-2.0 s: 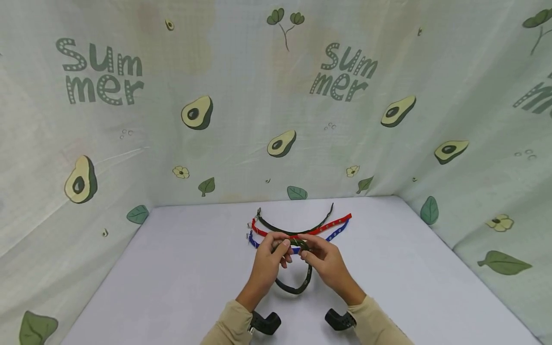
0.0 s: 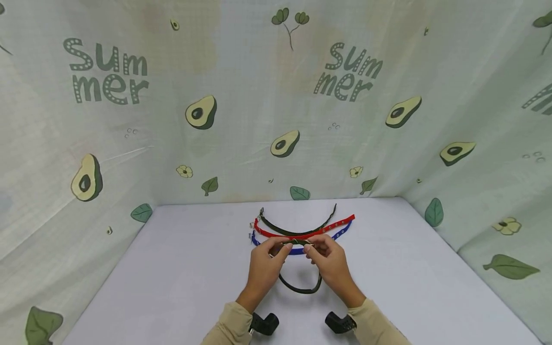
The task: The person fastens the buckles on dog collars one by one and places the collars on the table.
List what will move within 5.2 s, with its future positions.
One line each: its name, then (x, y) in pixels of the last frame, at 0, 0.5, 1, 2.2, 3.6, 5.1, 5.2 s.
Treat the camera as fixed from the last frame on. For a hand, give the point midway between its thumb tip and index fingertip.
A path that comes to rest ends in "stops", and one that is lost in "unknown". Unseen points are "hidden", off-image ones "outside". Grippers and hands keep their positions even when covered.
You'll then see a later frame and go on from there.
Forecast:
dark green dog collar: (300, 290) (297, 292) (282, 292) (270, 290) (254, 292) (243, 302) (243, 302)
left hand: (293, 246) (287, 250) (273, 248) (257, 250) (240, 260) (229, 274) (228, 274)
right hand: (308, 248) (303, 250) (296, 248) (284, 261) (267, 264) (257, 274) (257, 274)

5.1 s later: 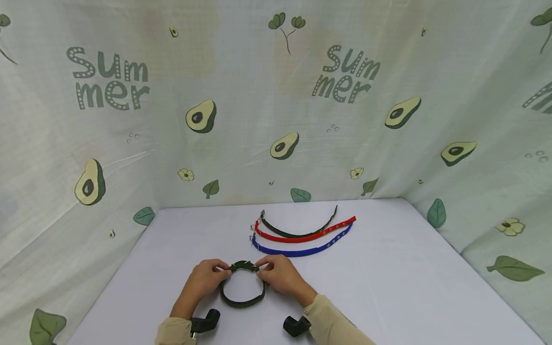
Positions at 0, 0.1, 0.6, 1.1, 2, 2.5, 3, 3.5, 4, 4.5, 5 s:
dark green dog collar: (242, 304) (242, 304) (242, 304) (222, 281) stops
left hand: (229, 276) (228, 276) (227, 276) (225, 267) (250, 250) (271, 258) (276, 252) (274, 253) (275, 256) (273, 257) (270, 260)
right hand: (256, 276) (256, 276) (258, 275) (271, 267) (319, 254) (328, 250) (340, 244) (341, 240) (336, 241) (337, 245) (337, 249)

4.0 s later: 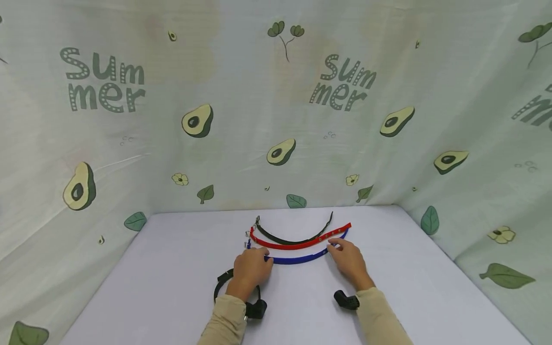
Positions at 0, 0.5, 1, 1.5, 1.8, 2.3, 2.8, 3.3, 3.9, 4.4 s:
blue dog collar: (295, 261) (296, 263) (295, 265) (298, 264) (299, 261) (302, 261) (303, 264) (302, 269) (302, 280) (302, 283)
left hand: (271, 262) (269, 264) (266, 267) (266, 266) (269, 259) (274, 252) (273, 245) (267, 236) (271, 241) (271, 235)

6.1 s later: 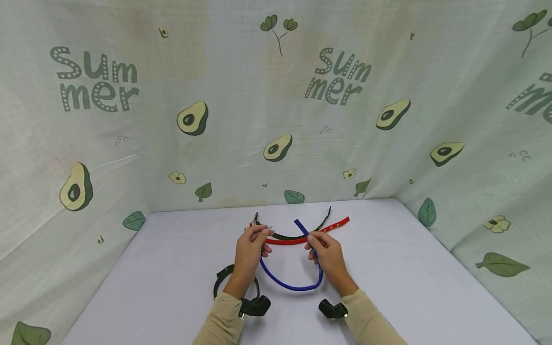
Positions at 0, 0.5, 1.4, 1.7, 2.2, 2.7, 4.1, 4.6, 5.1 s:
left hand: (267, 231) (274, 231) (285, 235) (287, 238) (289, 239) (286, 234) (281, 226) (283, 228) (294, 237)
right hand: (309, 239) (301, 244) (298, 244) (299, 244) (299, 242) (292, 239) (292, 240) (295, 245) (297, 244)

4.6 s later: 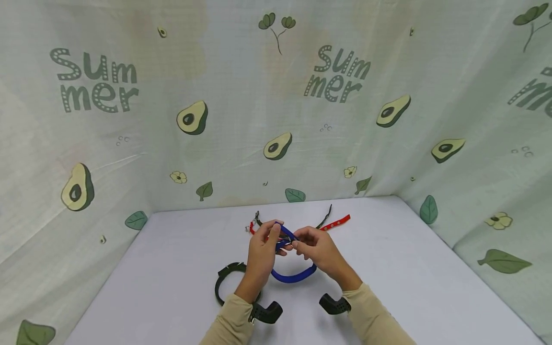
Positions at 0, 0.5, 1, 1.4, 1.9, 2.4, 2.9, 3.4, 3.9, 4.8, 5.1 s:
blue dog collar: (292, 279) (297, 280) (295, 280) (301, 289) (299, 291) (294, 286) (295, 281) (296, 285) (297, 287) (292, 281) (293, 284)
left hand: (283, 226) (294, 235) (295, 237) (301, 241) (298, 240) (294, 236) stops
right hand: (294, 244) (297, 242) (301, 232) (309, 224) (308, 225) (306, 228) (312, 223) (311, 218) (320, 215) (310, 225) (308, 232)

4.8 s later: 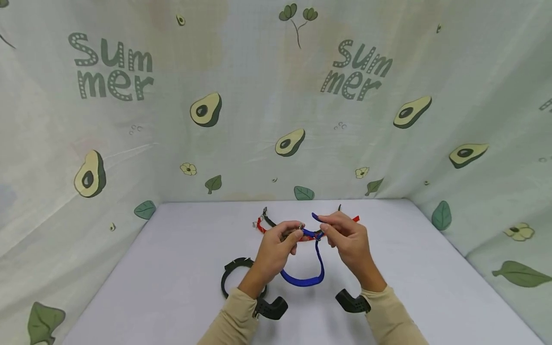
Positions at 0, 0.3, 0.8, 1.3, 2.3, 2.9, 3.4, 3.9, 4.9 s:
left hand: (305, 232) (307, 233) (309, 237) (306, 234) (302, 231) (299, 229) (299, 229) (294, 226) (287, 221)
right hand: (323, 226) (321, 233) (315, 238) (312, 237) stops

